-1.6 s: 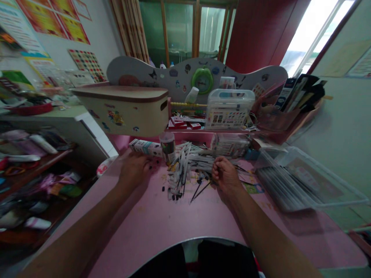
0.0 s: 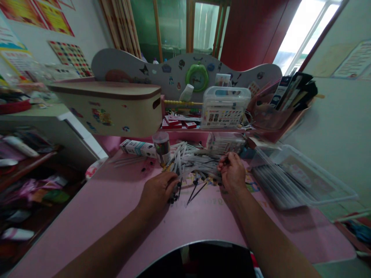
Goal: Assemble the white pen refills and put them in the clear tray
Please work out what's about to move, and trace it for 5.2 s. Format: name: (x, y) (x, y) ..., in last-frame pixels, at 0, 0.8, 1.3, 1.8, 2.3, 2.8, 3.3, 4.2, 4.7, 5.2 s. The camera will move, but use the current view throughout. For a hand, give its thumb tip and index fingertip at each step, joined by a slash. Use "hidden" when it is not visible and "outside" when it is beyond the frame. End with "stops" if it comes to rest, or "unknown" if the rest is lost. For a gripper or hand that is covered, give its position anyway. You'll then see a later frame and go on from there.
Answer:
right hand: (228, 151)/(228, 157) (206, 164)/(206, 164) (200, 167)/(204, 169) (203, 173)/(206, 164) (200, 167)/(200, 166) (201, 166)/(198, 165) (201, 168)/(202, 165) (198, 171)/(200, 171) (198, 171)/(199, 172) (199, 167)/(202, 176)

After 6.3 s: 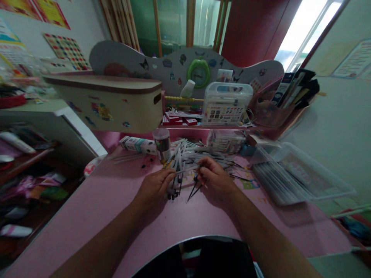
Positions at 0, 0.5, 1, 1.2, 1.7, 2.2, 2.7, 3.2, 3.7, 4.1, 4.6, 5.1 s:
white pen barrel: (184, 171) (185, 172) (184, 171) (185, 171) (185, 174) (183, 172) (165, 159) (125, 152) (136, 158) (138, 158) (136, 159) (180, 168)
left hand: (174, 174)/(180, 177) (175, 174)/(179, 182) (175, 174)/(178, 183) (176, 175)/(177, 183) (177, 176)/(177, 184) (175, 173)/(172, 183) (167, 173)/(166, 167) (134, 158)/(136, 154) (133, 164)/(135, 159) (131, 163)/(132, 160) (129, 163)/(131, 164) (169, 173)/(174, 168)
right hand: (198, 169)/(198, 166) (199, 167)/(199, 169) (198, 170)/(199, 171) (197, 171)/(199, 168) (197, 167)/(202, 176) (202, 167)/(203, 163) (193, 176)/(192, 174) (161, 173)/(160, 173) (158, 172)/(158, 168) (152, 194)/(154, 193) (166, 181)/(161, 182) (190, 172)/(192, 167)

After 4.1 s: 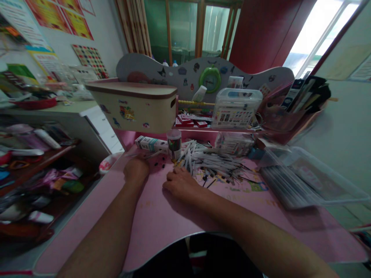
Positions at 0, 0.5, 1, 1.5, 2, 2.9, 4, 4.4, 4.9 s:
white pen barrel: (151, 156) (149, 157) (190, 167) (197, 165) (197, 167) (196, 169) stops
left hand: (144, 160)/(145, 158) (143, 161)/(145, 161) (180, 171)/(184, 167) (189, 169)/(190, 170) (190, 172)/(191, 178) (188, 173)/(190, 175) stops
right hand: (165, 190)/(166, 189) (178, 179)/(173, 179) (201, 171)/(202, 167) (209, 164)/(210, 161) (209, 165)/(210, 161) (207, 166)/(208, 167) (208, 167)/(212, 172) (208, 168)/(211, 171) (209, 170)/(211, 174)

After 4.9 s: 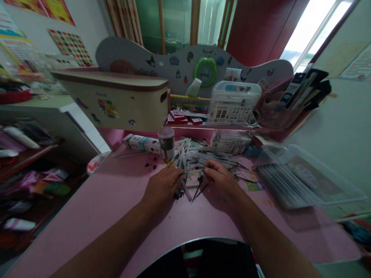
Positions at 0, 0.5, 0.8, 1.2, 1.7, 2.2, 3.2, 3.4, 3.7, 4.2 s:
white pen barrel: (191, 171) (191, 171) (179, 162) (158, 159) (164, 163) (169, 166) (171, 167) (172, 166) (173, 167) (175, 169)
left hand: (181, 176)/(185, 177) (181, 175)/(185, 176) (176, 169)/(181, 169) (167, 159)/(165, 159) (171, 164)/(168, 162) (175, 166)/(170, 164) (174, 166)/(173, 164) (173, 166)/(173, 164) (176, 167)/(175, 165) (181, 168)/(176, 168)
right hand: (204, 171)/(207, 175) (200, 168)/(207, 178) (204, 162)/(203, 168) (184, 192)/(181, 190) (177, 193)/(178, 193) (193, 172)/(190, 168) (194, 170)/(196, 168) (195, 169)/(198, 167) (191, 172)/(193, 170) (189, 176)/(191, 179)

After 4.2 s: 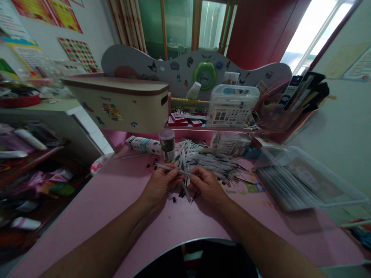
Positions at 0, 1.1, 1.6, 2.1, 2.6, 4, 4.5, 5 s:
white pen barrel: (174, 170) (265, 145) hidden hidden hidden hidden hidden hidden
white pen barrel: (186, 191) (186, 191) (186, 191) (186, 191) (186, 191) (159, 163) (154, 162) (162, 167)
right hand: (188, 177)/(190, 180) (271, 162)/(271, 166) (308, 179)/(309, 186) (301, 177)/(314, 190) (212, 189)/(213, 192) (185, 189)/(180, 191) (191, 182)/(185, 183) (197, 186)/(194, 189)

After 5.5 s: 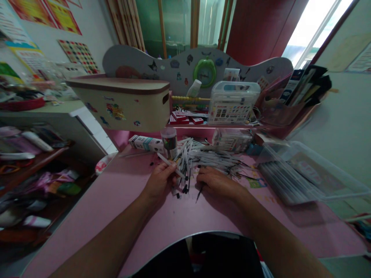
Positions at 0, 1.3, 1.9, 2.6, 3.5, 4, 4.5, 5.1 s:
white pen barrel: (170, 164) (169, 164) (174, 166) (172, 164) (164, 161) (180, 170) (163, 160) (173, 165)
thin black ink refill: (199, 192) (193, 169) (190, 171) hidden hidden hidden hidden hidden
left hand: (179, 164)/(176, 170) (179, 163)/(176, 164) (182, 167)/(182, 167) (174, 163)/(176, 165) (168, 158)/(169, 160) (184, 167)/(184, 171) (167, 159)/(168, 159) (176, 165)/(178, 163)
right hand: (202, 187)/(198, 190) (200, 172)/(194, 172) (200, 176)/(198, 169) (175, 196)/(174, 197) (188, 186)/(187, 187) (197, 167)/(197, 168) (194, 171)/(193, 167) (198, 169)/(200, 166)

